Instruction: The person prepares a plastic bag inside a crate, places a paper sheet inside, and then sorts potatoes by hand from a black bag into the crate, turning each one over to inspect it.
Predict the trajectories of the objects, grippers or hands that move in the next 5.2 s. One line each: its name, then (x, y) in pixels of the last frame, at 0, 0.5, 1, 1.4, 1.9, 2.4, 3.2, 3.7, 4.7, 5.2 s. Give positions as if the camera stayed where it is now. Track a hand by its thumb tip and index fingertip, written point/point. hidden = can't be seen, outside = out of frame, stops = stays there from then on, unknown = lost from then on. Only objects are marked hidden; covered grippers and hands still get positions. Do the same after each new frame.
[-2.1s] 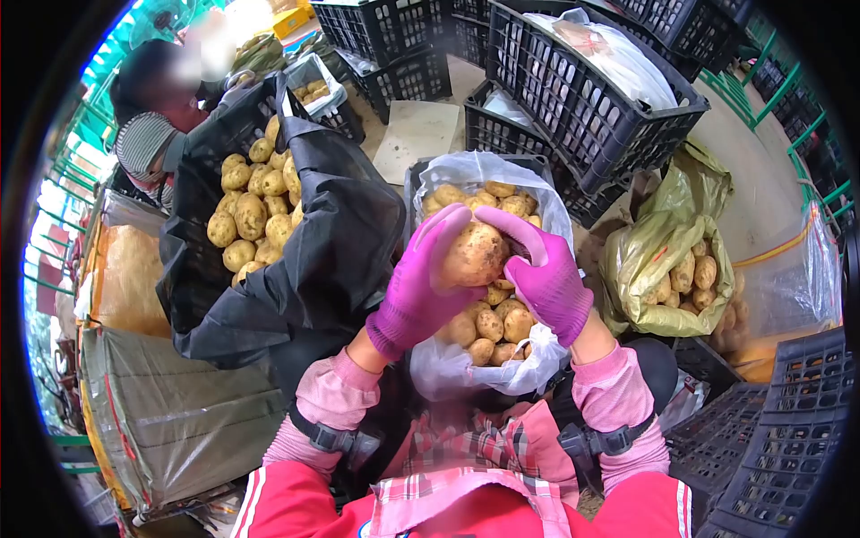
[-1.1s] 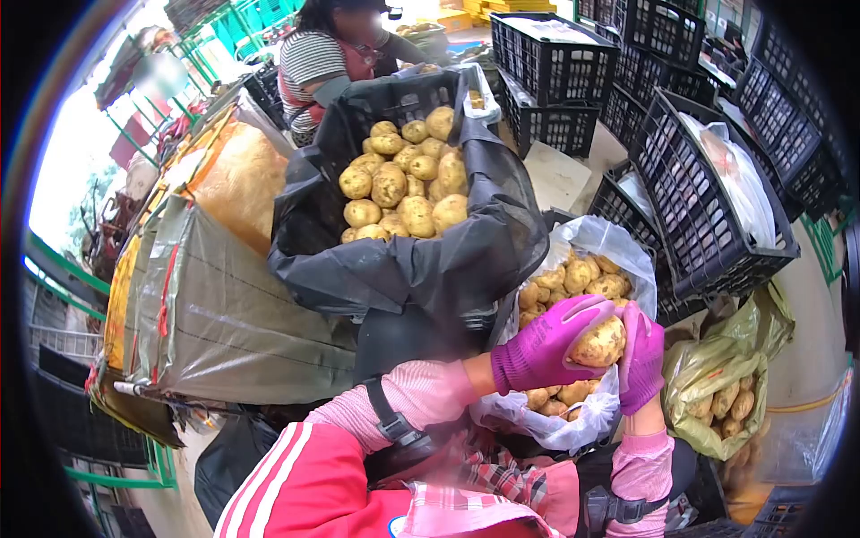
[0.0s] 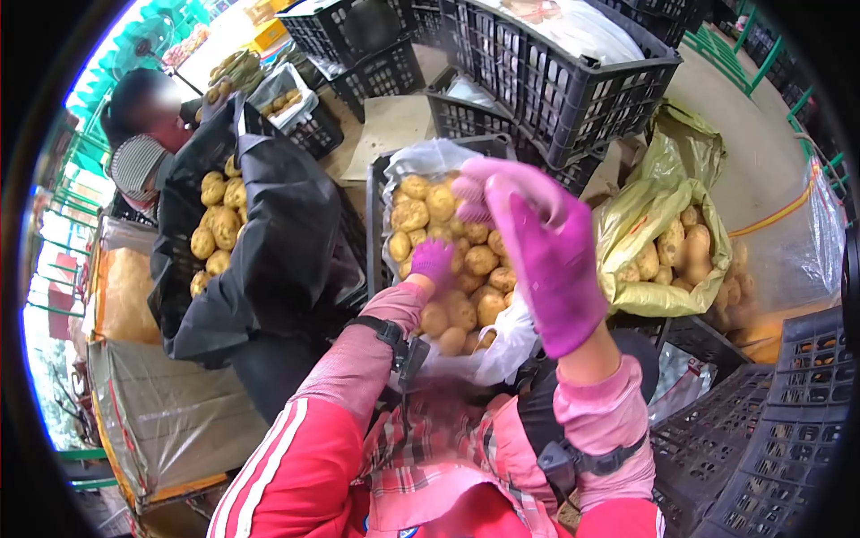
large brown-speckled potato: hidden (446, 229) (379, 220) (382, 232) (391, 240) (385, 240) (382, 228) (388, 230) (404, 256) (169, 274)
left hand: (456, 270)/(453, 247) (459, 246)/(442, 220) (398, 271)/(368, 187) (402, 272)/(363, 199) (414, 278)/(370, 194) (351, 223)/(368, 207) (340, 219)/(362, 193) (346, 211)/(391, 226) (422, 293)/(396, 217) (198, 287)/(150, 261)
right hand: (501, 181)/(473, 171) (462, 185)/(450, 173) (369, 244)/(395, 179) (399, 198)/(391, 187) (388, 212)/(398, 195) (379, 221)/(386, 208) (399, 202)/(397, 200) (362, 258)/(387, 189) (415, 212)/(416, 212) (407, 213)/(407, 204)

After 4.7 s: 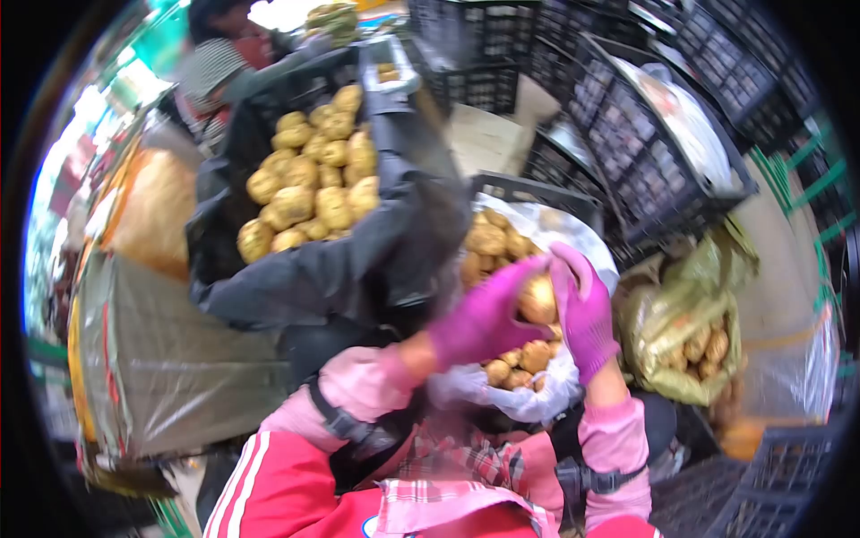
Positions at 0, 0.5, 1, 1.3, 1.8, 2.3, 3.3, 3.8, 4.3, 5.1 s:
large brown-speckled potato: (537, 299) (281, 221) (269, 215) (266, 228) (266, 228) (266, 228) (266, 228) hidden hidden hidden
oval yellow potato: hidden hidden hidden hidden (514, 298) (550, 275) (542, 268) (273, 211) (270, 219) (270, 222)
left hand: (547, 339)/(553, 264) (330, 258)/(255, 191) (256, 232)/(257, 215) (521, 302)/(529, 271) (533, 302)/(526, 291) (550, 294)/(550, 245) (539, 288)/(540, 234) (273, 254)/(244, 192) (256, 235)/(255, 217) (498, 345)/(485, 320)
right hand: (566, 265)/(556, 262) (566, 266)/(554, 252) (640, 274)/(621, 253) (656, 290)/(643, 265) (629, 278)/(621, 256) (561, 292)/(578, 248) (572, 273)/(572, 237) (612, 271)/(598, 249) (651, 275)/(634, 249) (648, 274)/(634, 253)

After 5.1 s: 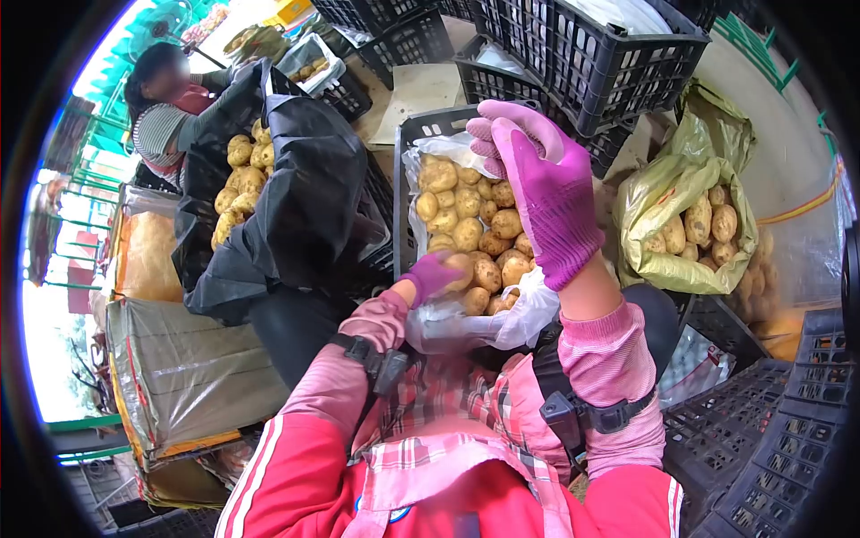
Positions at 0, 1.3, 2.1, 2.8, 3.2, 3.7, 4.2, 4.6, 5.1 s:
smooth pale potato: (456, 270) (397, 178) (393, 229) (398, 248) (531, 139) (768, 225) hidden hidden hidden
left hand: (466, 273)/(453, 253) (359, 187)/(392, 155) (398, 264)/(369, 193) (344, 241)/(373, 214) (413, 288)/(421, 274) (444, 320)/(450, 308) (436, 305)/(438, 283) (429, 279)/(430, 260) (464, 246)/(445, 235)
right hand: (501, 124)/(484, 113) (388, 204)/(423, 138) (405, 183)/(402, 187) (395, 271)/(389, 212) (577, 159)/(552, 97) (799, 249)/(802, 213) (751, 49)/(726, 31) (480, 98)/(474, 88) (442, 143)/(440, 119)

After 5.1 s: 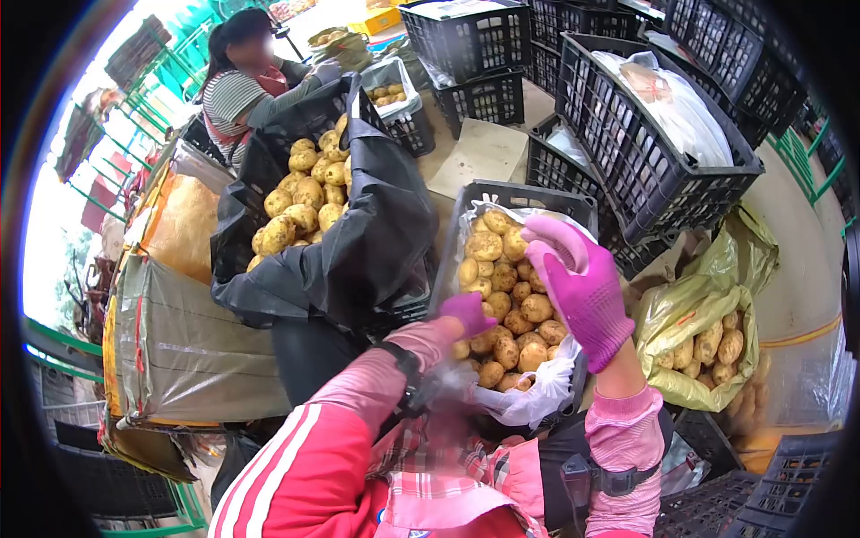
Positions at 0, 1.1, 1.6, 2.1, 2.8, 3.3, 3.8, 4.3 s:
round blemished potato: hidden (441, 253) (457, 246) (451, 245) (248, 261) hidden hidden hidden
left hand: (494, 321)/(478, 304) (425, 227)/(447, 226) (428, 230)/(464, 231) (439, 232)/(466, 219) (262, 253)/(270, 238) (261, 242)/(265, 224) (501, 385)/(485, 368) (519, 339)/(509, 330)
right hand: (529, 251)/(530, 223) (452, 279)/(470, 240) (473, 284)/(489, 225) (454, 282)/(498, 222) (511, 245)/(505, 224) (570, 245)/(561, 217) (571, 250)/(570, 223) (544, 247)/(549, 227)

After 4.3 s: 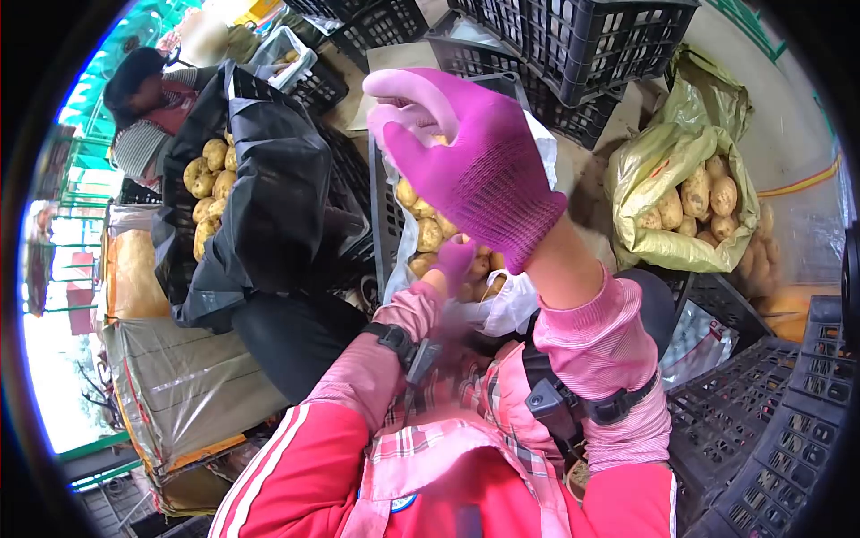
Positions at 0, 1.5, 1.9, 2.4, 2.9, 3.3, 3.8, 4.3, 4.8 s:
smaller tan potato: hidden hidden hidden hidden (364, 248) (342, 238) (340, 244) (341, 248) (345, 252)
left hand: (482, 241)/(473, 236) (371, 208)/(341, 157) (376, 215)/(354, 165) (377, 218)/(355, 167) (363, 205)/(358, 163) (319, 184)/(361, 168) (323, 193)/(363, 163) (341, 206)/(352, 157) (352, 214)/(357, 158)
right hand: (379, 116)/(384, 93) (382, 196)/(387, 147) (398, 180)/(398, 149) (399, 175)/(395, 160) (388, 170)/(387, 158) (359, 206)/(363, 140) (391, 189)/(376, 136) (377, 208)/(370, 143) (383, 193)/(374, 141)

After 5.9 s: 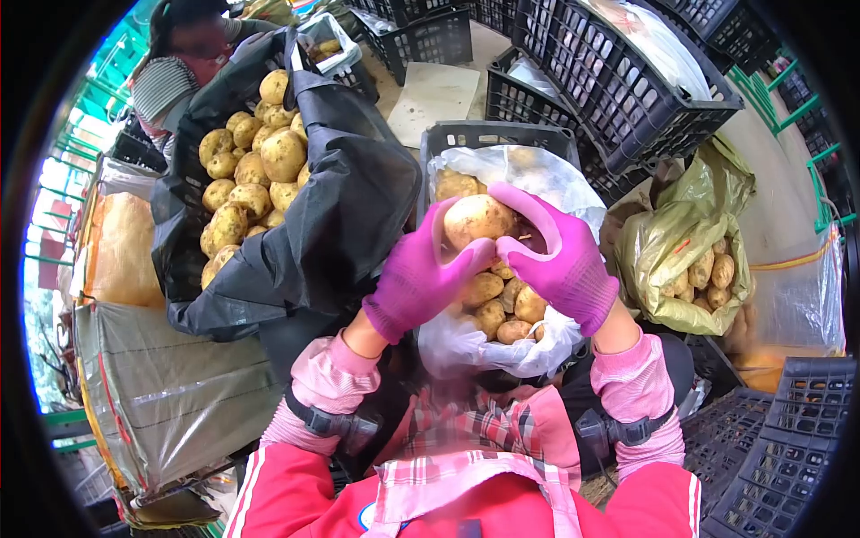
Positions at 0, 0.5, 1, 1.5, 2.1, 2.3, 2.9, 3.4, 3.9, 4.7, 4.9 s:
smaller tan potato: (473, 286) (455, 289) (447, 240) (500, 236) (490, 236) (490, 237) (470, 256) hidden hidden hidden hidden
left hand: (483, 244)/(469, 209) (458, 227)/(467, 228) (439, 214)/(463, 207) (512, 271)/(505, 219) (461, 207)/(485, 200) (471, 217)/(490, 212) (443, 252)/(462, 200) (252, 237)/(265, 235) (527, 299)/(525, 277) (507, 285)/(510, 199) (497, 264)/(484, 186)

